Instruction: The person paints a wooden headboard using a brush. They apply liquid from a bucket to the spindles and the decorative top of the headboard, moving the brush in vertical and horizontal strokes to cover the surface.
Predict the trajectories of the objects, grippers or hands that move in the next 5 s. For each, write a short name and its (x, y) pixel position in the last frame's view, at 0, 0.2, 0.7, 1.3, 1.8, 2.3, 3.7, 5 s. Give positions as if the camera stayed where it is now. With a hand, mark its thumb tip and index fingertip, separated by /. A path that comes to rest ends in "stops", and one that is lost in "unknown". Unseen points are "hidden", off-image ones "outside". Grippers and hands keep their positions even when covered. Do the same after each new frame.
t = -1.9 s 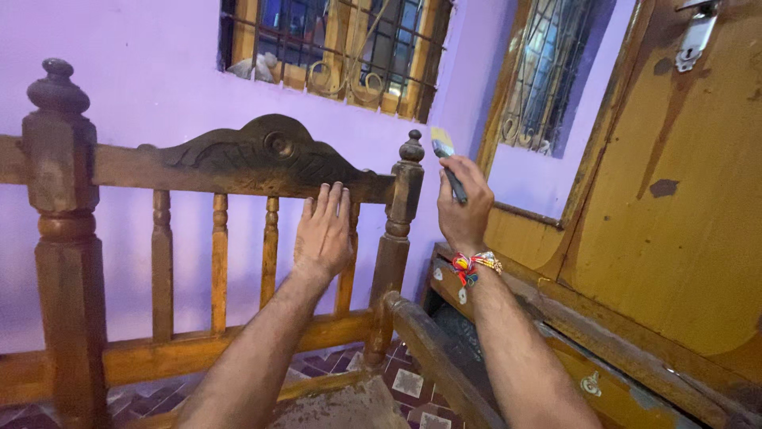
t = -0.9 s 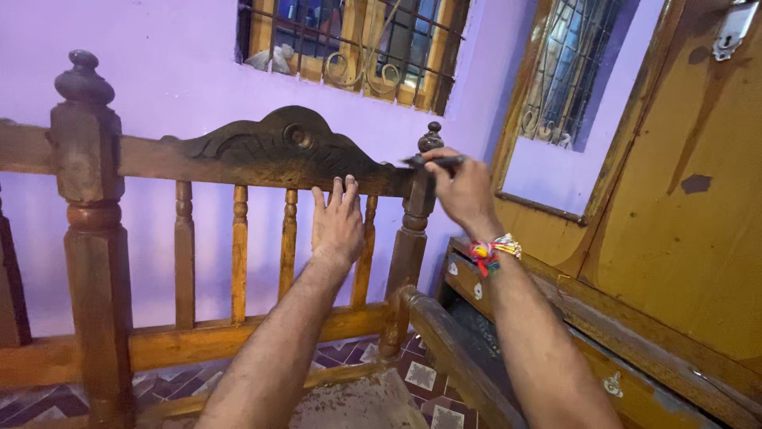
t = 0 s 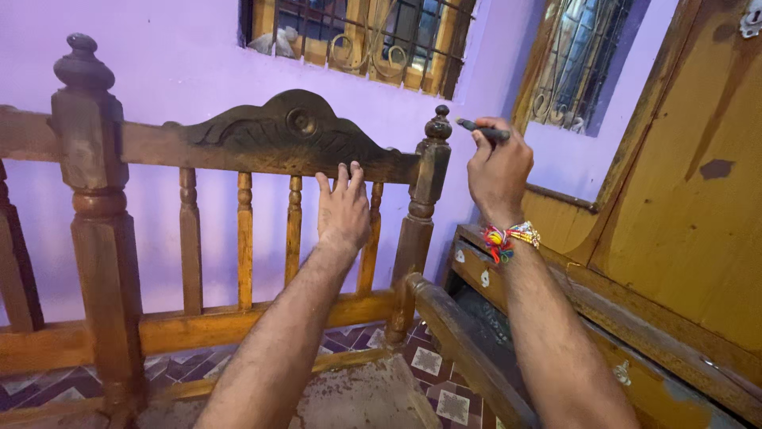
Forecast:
paintbrush with dark handle: (479, 130) (456, 145) (490, 141) (431, 130) (442, 154) (434, 202) (471, 189) (400, 210)
left hand: (359, 210)/(357, 177) (358, 211)/(357, 181) (359, 210)/(357, 178) (362, 211)/(360, 185) (362, 214)/(358, 187) (363, 214)/(362, 187) (361, 217)/(361, 186) (414, 207)/(405, 205)
right hand: (480, 133)/(479, 123) (454, 149)/(451, 142) (492, 147)/(490, 139) (419, 134)/(427, 131) (437, 149)/(445, 156) (435, 190)/(442, 200) (472, 185)/(479, 188) (404, 287)/(428, 260)

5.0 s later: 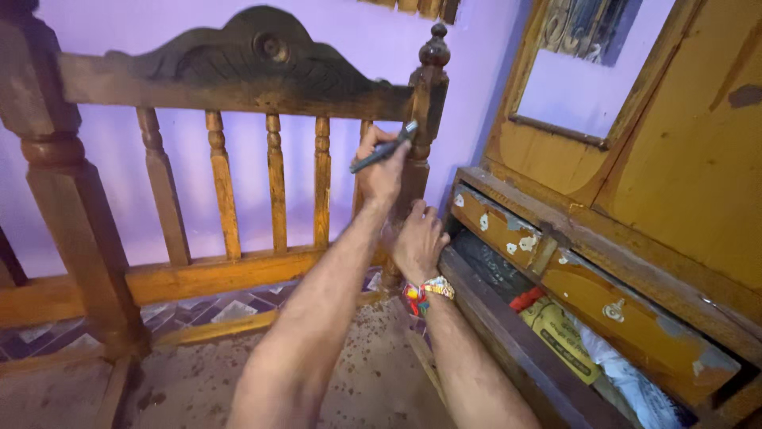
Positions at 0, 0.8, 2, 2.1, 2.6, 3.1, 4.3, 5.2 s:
paintbrush with dark handle: (388, 147) (388, 159) (390, 197) (387, 228) (396, 168) (392, 204) (404, 207) (481, 172)
left hand: (404, 143)/(394, 140) (386, 155)/(393, 150) (392, 204)/(389, 201) (387, 233)/(388, 228) (409, 172)/(401, 168) (393, 210)/(390, 201) (401, 215)/(404, 207) (372, 237)/(365, 212)
right hand: (394, 230)/(420, 201) (390, 239)/(417, 216) (417, 221)/(433, 215) (418, 219)/(435, 214) (414, 220)/(436, 214) (418, 222)/(435, 212) (418, 213)/(424, 192) (462, 165)/(464, 160)

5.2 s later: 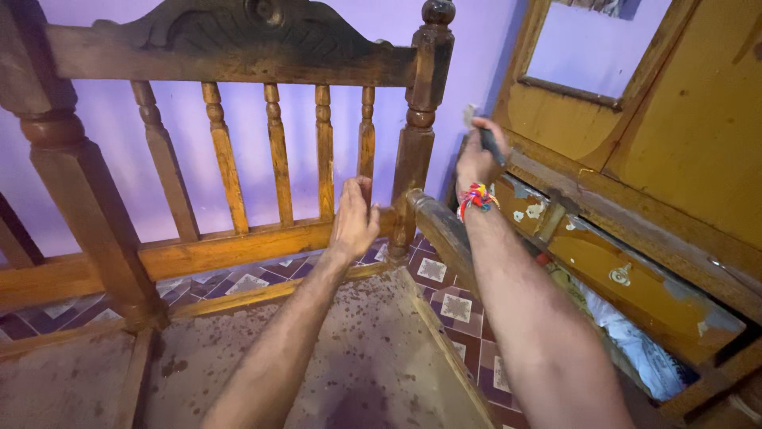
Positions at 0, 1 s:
paintbrush with dark handle: (485, 135) (423, 172)
left hand: (374, 206)/(365, 181) (368, 219)/(362, 197)
right hand: (465, 128)/(467, 123) (416, 180)/(410, 180)

